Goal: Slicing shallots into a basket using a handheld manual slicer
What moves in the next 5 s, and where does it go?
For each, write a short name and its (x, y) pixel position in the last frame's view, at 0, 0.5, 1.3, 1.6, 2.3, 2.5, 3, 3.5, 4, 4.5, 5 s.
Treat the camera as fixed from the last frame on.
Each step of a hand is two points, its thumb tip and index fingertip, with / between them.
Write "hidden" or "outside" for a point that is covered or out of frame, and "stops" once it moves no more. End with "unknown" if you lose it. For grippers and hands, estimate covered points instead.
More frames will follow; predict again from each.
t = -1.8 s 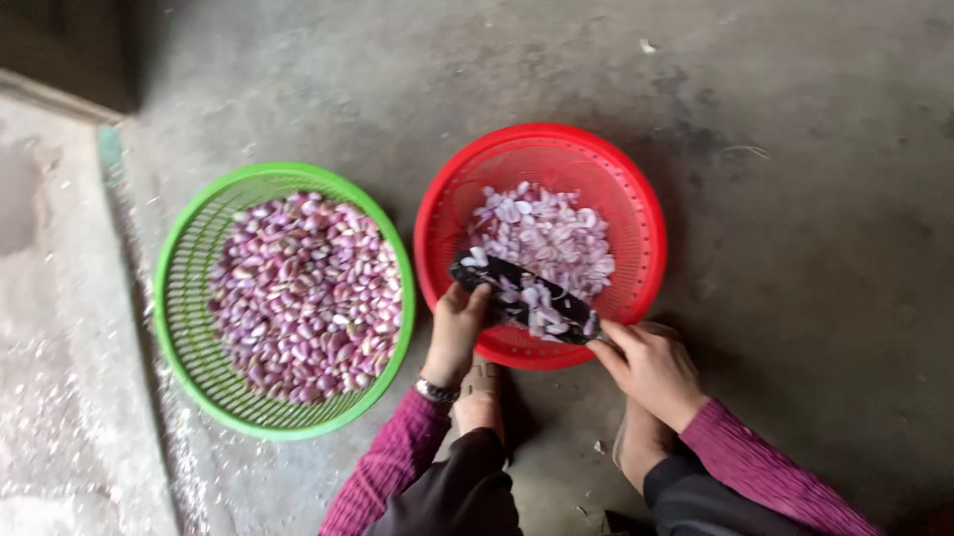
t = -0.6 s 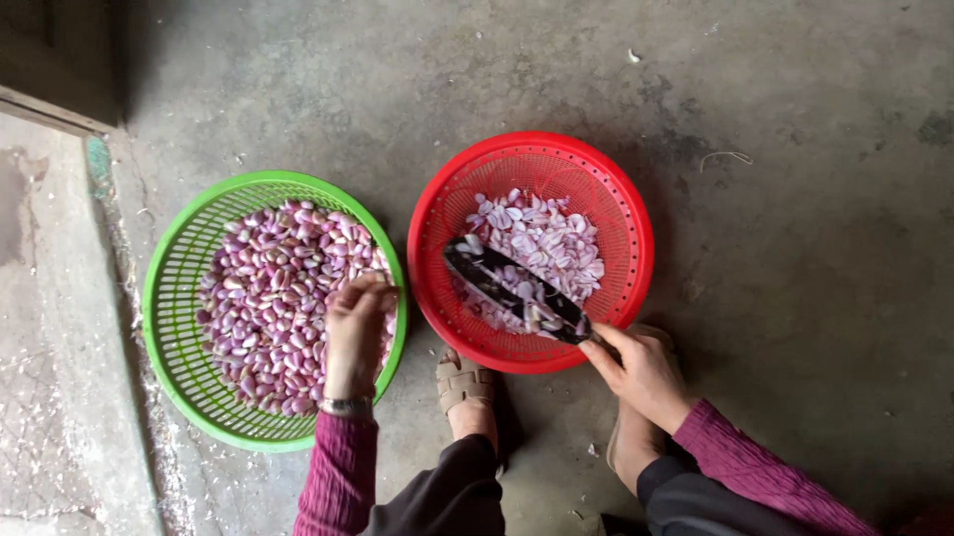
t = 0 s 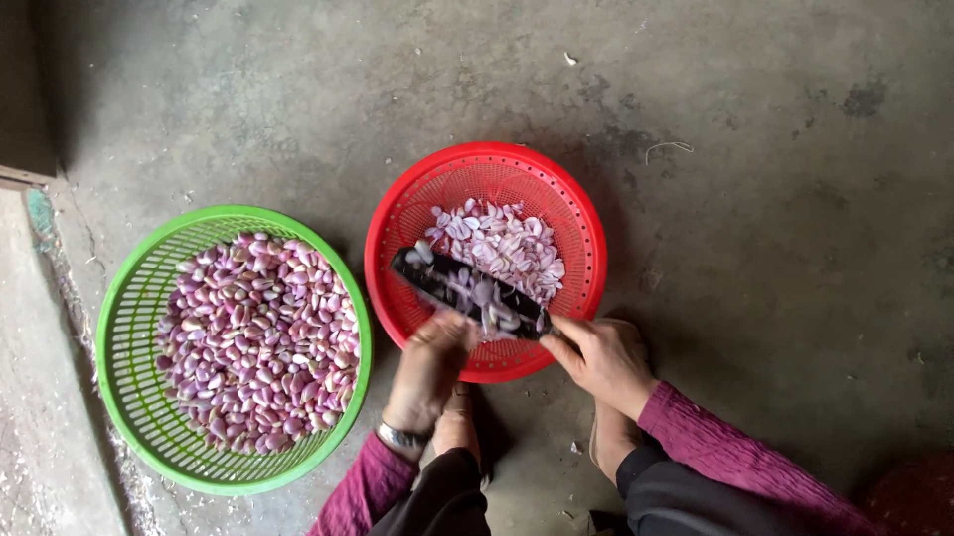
black handheld slicer: (474, 293) (473, 312) (485, 309) (492, 305) (485, 296) (459, 308) (469, 298) (480, 298) (479, 304) stops
peeled purple shallot: hidden hidden hidden hidden (348, 297) (375, 304) (458, 323) hidden hidden hidden hidden
left hand: (464, 318)/(467, 317) (427, 320)/(425, 321) (452, 298)/(453, 292) (447, 308)/(415, 273) (358, 302)/(350, 298) (415, 304)/(410, 304) (461, 318)/(465, 319) (453, 305)/(458, 301) (448, 301)/(450, 299) (449, 305)/(453, 299) (450, 304)/(447, 292)

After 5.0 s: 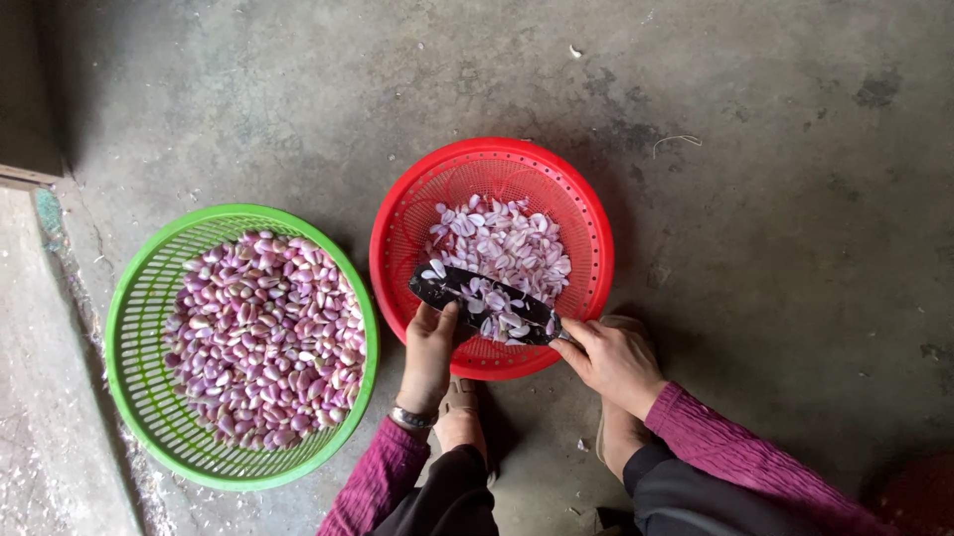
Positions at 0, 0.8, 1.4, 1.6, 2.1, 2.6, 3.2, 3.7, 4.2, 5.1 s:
black handheld slicer: (487, 304) (504, 287) (453, 310) (466, 300) (475, 287) (478, 296) (479, 302) (502, 285) (500, 284) (468, 307)
peeled purple shallot: hidden hidden hidden (432, 316) (466, 317) hidden hidden hidden hidden hidden
left hand: (456, 301)/(452, 289) (328, 306)/(326, 296) (415, 295)/(415, 288) (432, 300)/(433, 291) (459, 318)/(461, 319) (441, 294)/(446, 286) (435, 306)/(433, 294) (452, 305)/(446, 278) (313, 295)/(320, 278) (440, 292)/(440, 287)
right hand: (555, 343)/(557, 322) (564, 333)/(567, 319) (538, 344)/(537, 325) (544, 342)/(544, 321) (550, 334)/(550, 316) (550, 337)/(551, 316) (551, 341)/(552, 319) (566, 332)/(569, 315) (562, 329)/(566, 316) (543, 343)/(546, 325)

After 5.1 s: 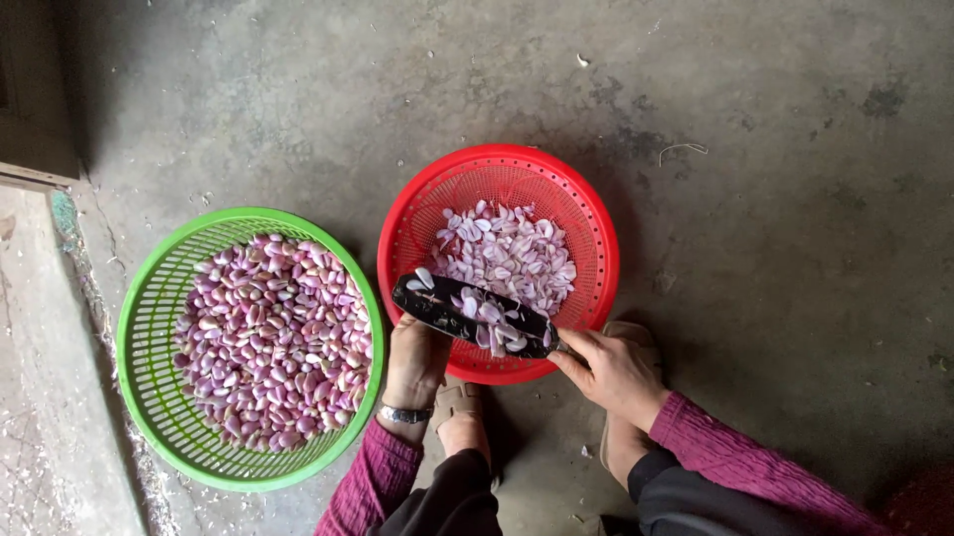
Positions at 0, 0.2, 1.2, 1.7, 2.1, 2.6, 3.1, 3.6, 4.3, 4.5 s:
black handheld slicer: (477, 316) (484, 298) (485, 308) (489, 315) (511, 300) (509, 297) (456, 313) (477, 302) (482, 296) (488, 296)
left hand: (450, 301)/(449, 296) (450, 308)/(455, 302) (442, 305)/(441, 296) (448, 307)/(446, 301) (459, 343)/(464, 309) (336, 293)/(332, 294) (435, 312)/(431, 304) (446, 314)/(442, 312) (454, 314)/(457, 308) (425, 279)/(454, 281)
right hand: (552, 352)/(554, 334) (556, 342)/(558, 325) (556, 348)/(557, 327) (556, 352)/(560, 330) (563, 344)/(575, 383) (565, 345)/(569, 355) (539, 349)/(539, 329) (553, 345)/(554, 324) stops

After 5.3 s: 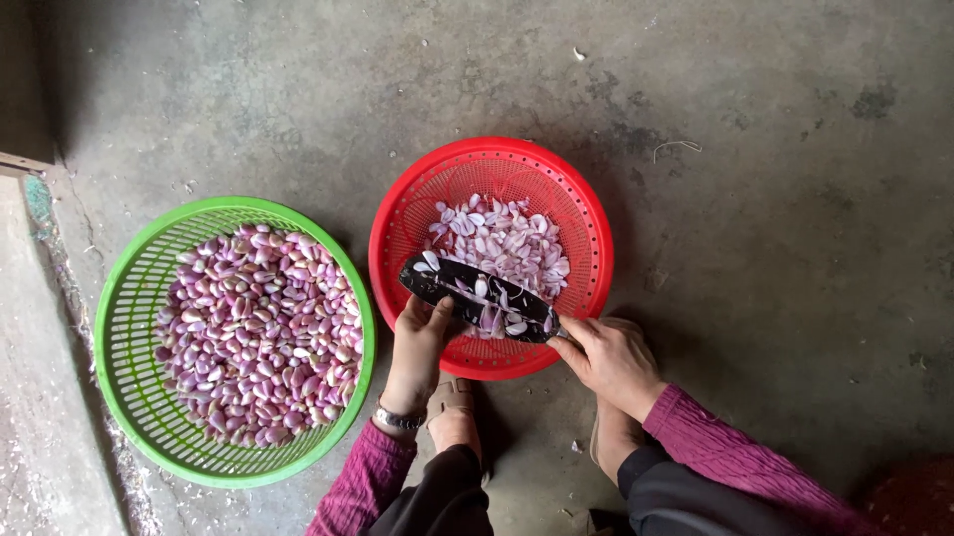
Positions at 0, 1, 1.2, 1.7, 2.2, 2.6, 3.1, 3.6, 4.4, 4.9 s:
black handheld slicer: (480, 298) (502, 283) (498, 287) (477, 290) (476, 292) (481, 295) (480, 301) (507, 282) (487, 287) (468, 294)
peeled purple shallot: hidden hidden (331, 279) (454, 311) (466, 313) hidden hidden hidden hidden hidden
left hand: (451, 295)/(448, 285) (342, 288)/(336, 286) (349, 285)/(336, 278) (450, 303)/(447, 303) (465, 305)/(464, 307) (418, 285)/(446, 272) (445, 292)/(445, 281) (448, 293)/(445, 281) (358, 278)/(354, 269) (451, 301)/(451, 297)
right hand: (552, 341)/(554, 319) (566, 331)/(569, 315) (561, 335)/(563, 319) (553, 336)/(552, 318) (552, 338)/(552, 321) (553, 339)/(554, 319) (551, 341)/(552, 320) (568, 332)/(574, 316) (549, 333)/(550, 322) (546, 337)/(546, 318)

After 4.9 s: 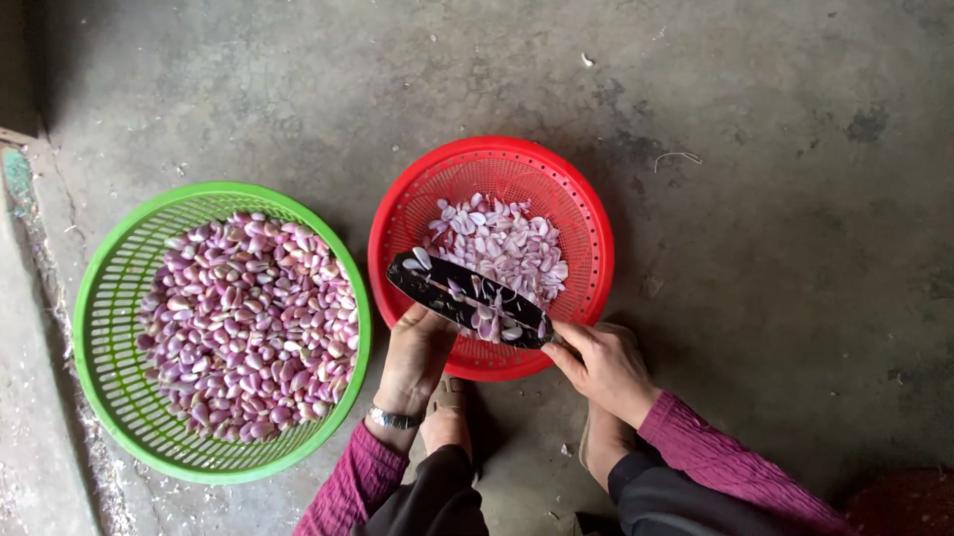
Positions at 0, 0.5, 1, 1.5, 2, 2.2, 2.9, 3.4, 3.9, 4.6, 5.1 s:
black handheld slicer: (471, 299) (481, 293) (482, 303) (483, 304) (511, 283) (501, 292) (497, 291) (522, 289) (496, 292) (488, 275) (494, 275)
peeled purple shallot: hidden hidden hidden hidden hidden hidden hidden (298, 260) (403, 295) (483, 308) (494, 303)
left hand: (454, 305)/(454, 301) (416, 302)/(422, 278) (442, 292)/(446, 283) (448, 293)/(448, 290) (342, 275)/(340, 258) (311, 256)/(304, 257) (330, 274)/(324, 270) (309, 274)/(315, 265) (395, 306)/(398, 293) (470, 307)/(476, 301) (484, 303)/(490, 299)
right hand: (549, 345)/(548, 327) (551, 342)/(553, 324) (550, 347)/(551, 327) (550, 349)/(553, 328) (565, 336)/(561, 346) (560, 344)/(564, 341) (569, 351)/(564, 339) (590, 357)/(581, 344) (573, 354)/(570, 327) (557, 332)/(556, 312) (563, 331)/(564, 313)

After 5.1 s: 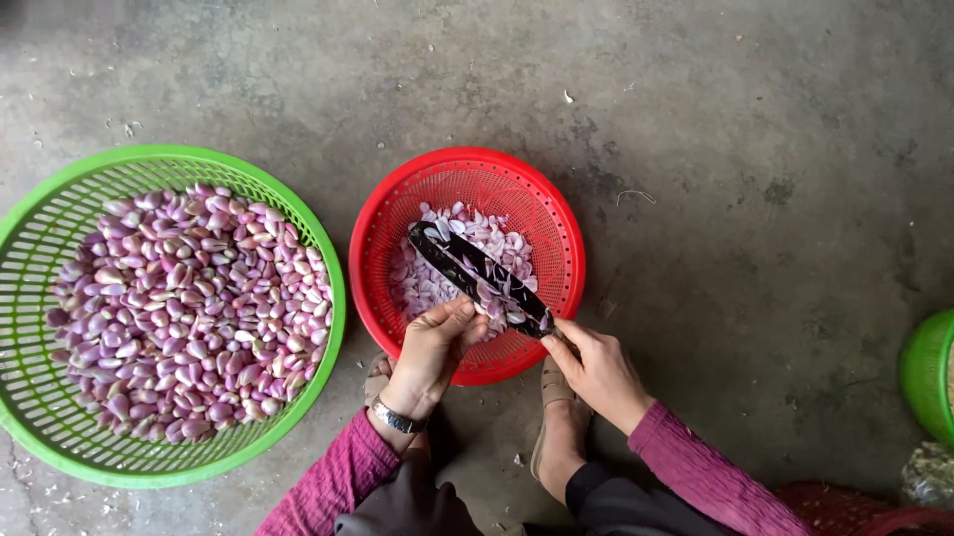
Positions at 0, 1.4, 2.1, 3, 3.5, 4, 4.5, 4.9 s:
black handheld slicer: (483, 280) (479, 302) (478, 310) (480, 310) (480, 313) (499, 300) (489, 304) (458, 304)
left hand: (470, 306)/(474, 304) (440, 279)/(441, 264) (438, 285)/(437, 278) (445, 289)/(443, 276) (446, 297)/(447, 296) (400, 307)/(410, 281) (317, 262)/(307, 256) (436, 304)/(434, 296)
right hand: (547, 340)/(546, 323) (544, 354)/(547, 334) (544, 356)/(546, 335) (544, 356)/(547, 336) (544, 358)/(548, 336) (551, 355)/(545, 363) (546, 355)/(545, 349) (534, 353)/(531, 330)

